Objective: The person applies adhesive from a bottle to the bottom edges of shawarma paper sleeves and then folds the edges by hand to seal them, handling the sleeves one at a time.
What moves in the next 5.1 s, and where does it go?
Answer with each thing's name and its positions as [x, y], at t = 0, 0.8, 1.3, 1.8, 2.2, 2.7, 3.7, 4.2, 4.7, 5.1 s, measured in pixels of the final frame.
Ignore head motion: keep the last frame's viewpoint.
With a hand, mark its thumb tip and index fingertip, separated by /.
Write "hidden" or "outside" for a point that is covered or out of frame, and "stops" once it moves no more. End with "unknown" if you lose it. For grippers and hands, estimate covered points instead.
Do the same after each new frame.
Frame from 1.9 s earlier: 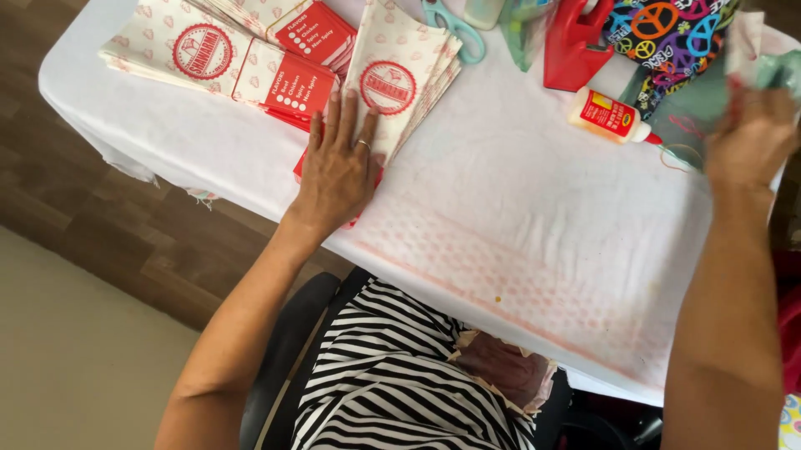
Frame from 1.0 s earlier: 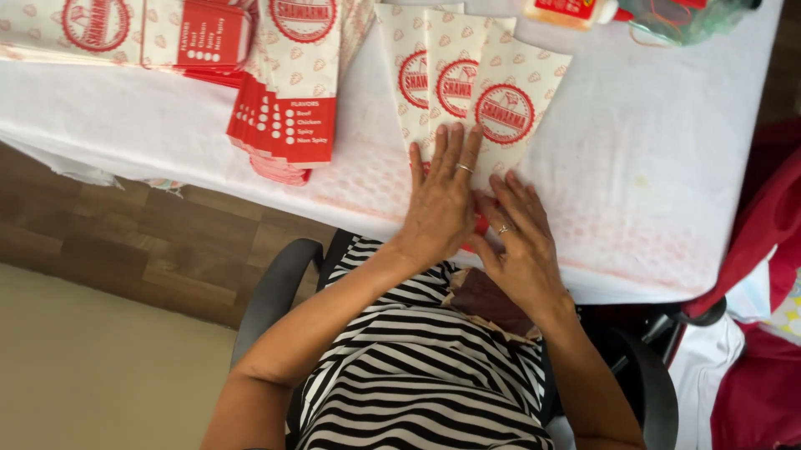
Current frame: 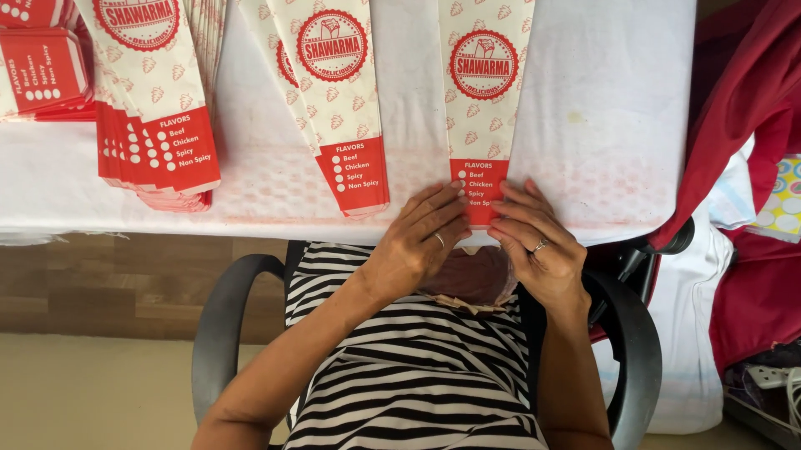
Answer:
red and white shawarma sleeve: [482, 98] [484, 98] [584, 103] [653, 101] stops
red and white shawarma sleeve: [339, 79] [339, 79] [338, 81] [384, 101] [473, 117] [441, 126] [523, 96] [531, 103] [544, 103] [541, 104]
red and white shawarma sleeve: hidden hidden hidden [390, 43] [524, 72] [477, 73] [452, 96] [436, 85] stops
left hand: [473, 228]/[468, 222] [463, 216]/[474, 207] [370, 193]/[388, 140] [446, 184]/[462, 147] [465, 191]/[486, 158] [407, 177]/[434, 125] [445, 174]/[461, 139] [539, 236]/[545, 221] [538, 235]/[533, 225] [530, 222]/[529, 210]
right hand: [486, 227]/[490, 224] [505, 215]/[497, 206] [577, 219]/[578, 195] [652, 215]/[655, 187] [536, 228]/[541, 208] [506, 246]/[519, 216] [503, 232]/[530, 193] [541, 233]/[547, 215] [552, 230]/[553, 225] [547, 220]/[562, 218]

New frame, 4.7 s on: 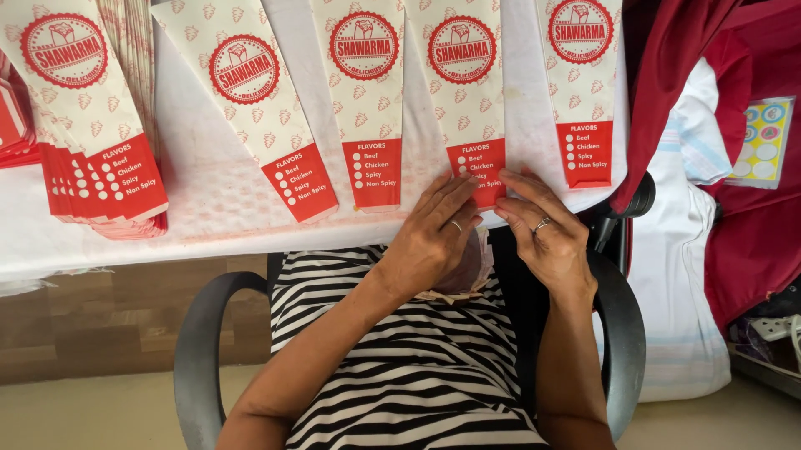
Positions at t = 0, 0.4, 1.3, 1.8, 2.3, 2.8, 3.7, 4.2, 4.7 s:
red and white shawarma sleeve: [582, 65] [582, 65] [588, 65] [600, 77] [600, 78] [595, 66] stops
red and white shawarma sleeve: [468, 82] [468, 84] [476, 82] [541, 72] stops
red and white shawarma sleeve: [368, 79] [368, 79] [368, 79] [368, 79] [368, 79] [364, 81] [409, 87] [411, 87] [468, 82]
left hand: [483, 214]/[478, 204] [478, 202]/[474, 190] [483, 206]/[497, 178] [530, 191]/[548, 170] [530, 193]/[554, 165] [384, 177]/[399, 145] [420, 217]/[416, 214] [412, 207]/[416, 198] [468, 205]/[477, 166]
right hand: [495, 207]/[495, 202] [491, 198]/[504, 194] [589, 183]/[588, 165] [594, 180]/[609, 162] [584, 181]/[604, 165] [593, 186]/[611, 170] [428, 215]/[431, 210] [437, 201]/[439, 201] [537, 186]/[545, 170]

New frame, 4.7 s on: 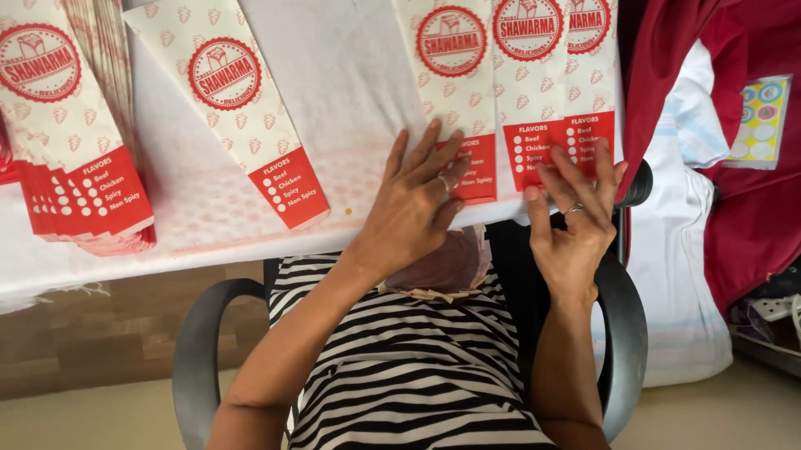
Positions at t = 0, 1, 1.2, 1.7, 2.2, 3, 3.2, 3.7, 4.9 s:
red and white shawarma sleeve: [457, 75] [472, 67] stops
red and white shawarma sleeve: [244, 106] [241, 104] [309, 102] [335, 94] [341, 95] [355, 86] [394, 75] [410, 75] [419, 74]
stack of shawarma sleeves: [69, 105] [69, 105] [69, 105] [69, 105] [69, 105] [69, 105] [69, 105] [69, 105] [46, 136]
left hand: [462, 202]/[469, 162] [302, 175]/[293, 135] [335, 189]/[337, 146] [368, 231]/[359, 222] [360, 217]/[355, 218] [375, 213]/[374, 181] [405, 204]/[406, 171] [421, 205]/[421, 172] [293, 172]/[259, 119]
right hand: [531, 180]/[539, 164] [529, 187]/[539, 171] [467, 199]/[472, 180] [376, 229]/[372, 214] [372, 214]/[380, 214] [440, 195]/[434, 178] [469, 188]/[475, 168] [465, 190]/[477, 171] [321, 244]/[310, 204]

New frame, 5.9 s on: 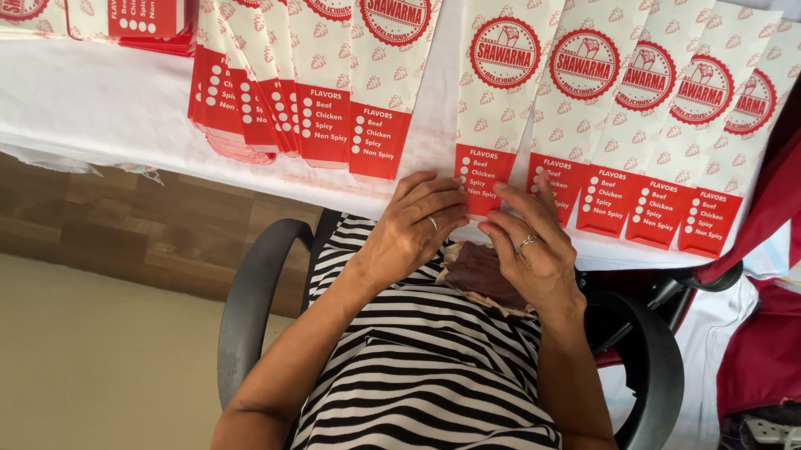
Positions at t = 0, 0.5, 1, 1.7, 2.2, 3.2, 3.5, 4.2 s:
red and white shawarma sleeve: [498, 85] [500, 88] [503, 85] [525, 87] stops
red and white shawarma sleeve: [389, 48] [389, 48] [389, 48] [389, 48] [411, 54] [464, 69] [461, 77] [460, 78]
left hand: [470, 218]/[467, 211] [481, 208]/[472, 200] [468, 206]/[490, 181] [483, 209]/[509, 183] [409, 157]/[424, 119] [442, 214]/[439, 190] [435, 212]/[433, 197] [420, 190]/[433, 182]
right hand: [480, 221]/[490, 213] [482, 209]/[498, 206] [550, 215]/[550, 196] [549, 218]/[567, 197] [541, 215]/[559, 192] [449, 214]/[453, 192] [444, 215]/[451, 202] [453, 201]/[455, 195]

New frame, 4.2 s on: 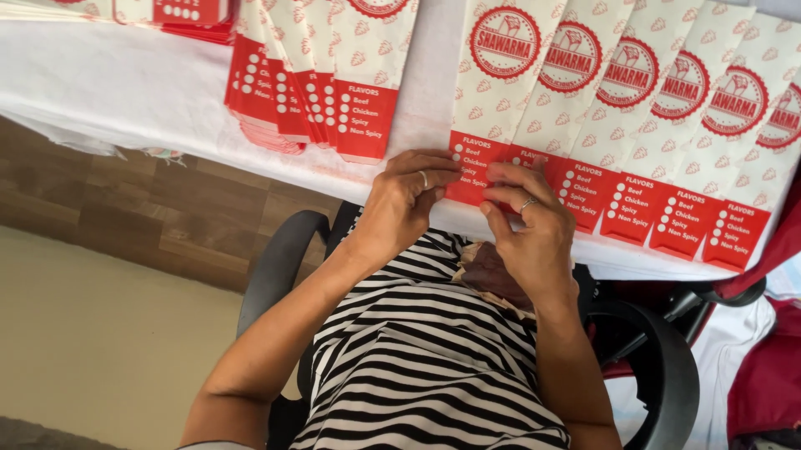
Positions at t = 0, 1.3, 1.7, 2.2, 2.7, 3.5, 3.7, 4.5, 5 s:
red and white shawarma sleeve: [372, 31] [439, 62] stops
red and white shawarma sleeve: hidden [344, 22] [344, 22] [344, 22] [327, 12] [283, 2] [324, 8] [373, 51] [372, 50]
stack of shawarma sleeves: [290, 37] [290, 37] [290, 37] [290, 37] [288, 25] stops
left hand: [448, 187]/[462, 179] [418, 184]/[418, 170] [406, 194]/[403, 181] [405, 177]/[405, 171] [354, 127]/[340, 104] [279, 57]/[278, 52] [335, 77]/[332, 72] [366, 134]/[387, 107] [346, 182]/[345, 168]
right hand: [481, 199]/[484, 193] [475, 200]/[466, 177] [415, 196]/[423, 186] [416, 186]/[429, 183] [425, 187]/[418, 171] [426, 190]/[417, 171] [428, 189]/[415, 171] [426, 190]/[413, 167] [360, 185]/[370, 171]

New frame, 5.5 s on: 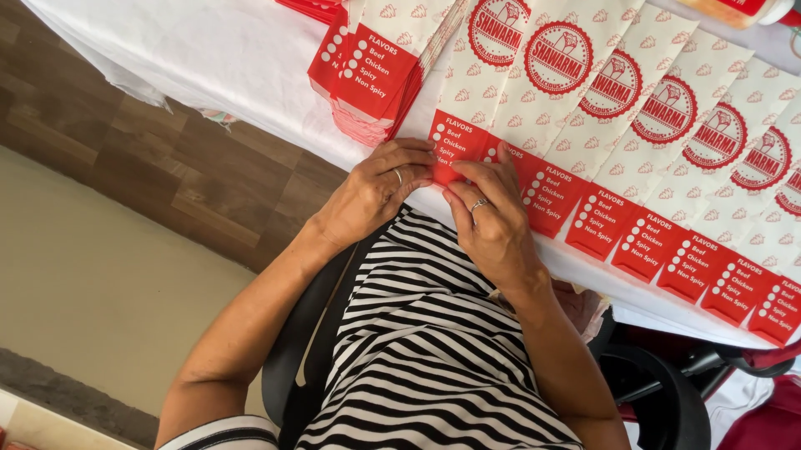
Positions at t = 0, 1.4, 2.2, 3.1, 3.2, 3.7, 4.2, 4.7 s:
glue bottle with red label: [736, 6] [736, 6] hidden outside outside outside outside outside
left hand: [434, 179]/[435, 171] [464, 173]/[493, 164] [764, 261]/[799, 255] [750, 339]/[773, 318] [740, 336]/[776, 316] [743, 338]/[779, 317] [770, 346]/[778, 319] [755, 311]/[783, 318]
right hand: [444, 188]/[451, 183] [700, 151]/[708, 141] unknown

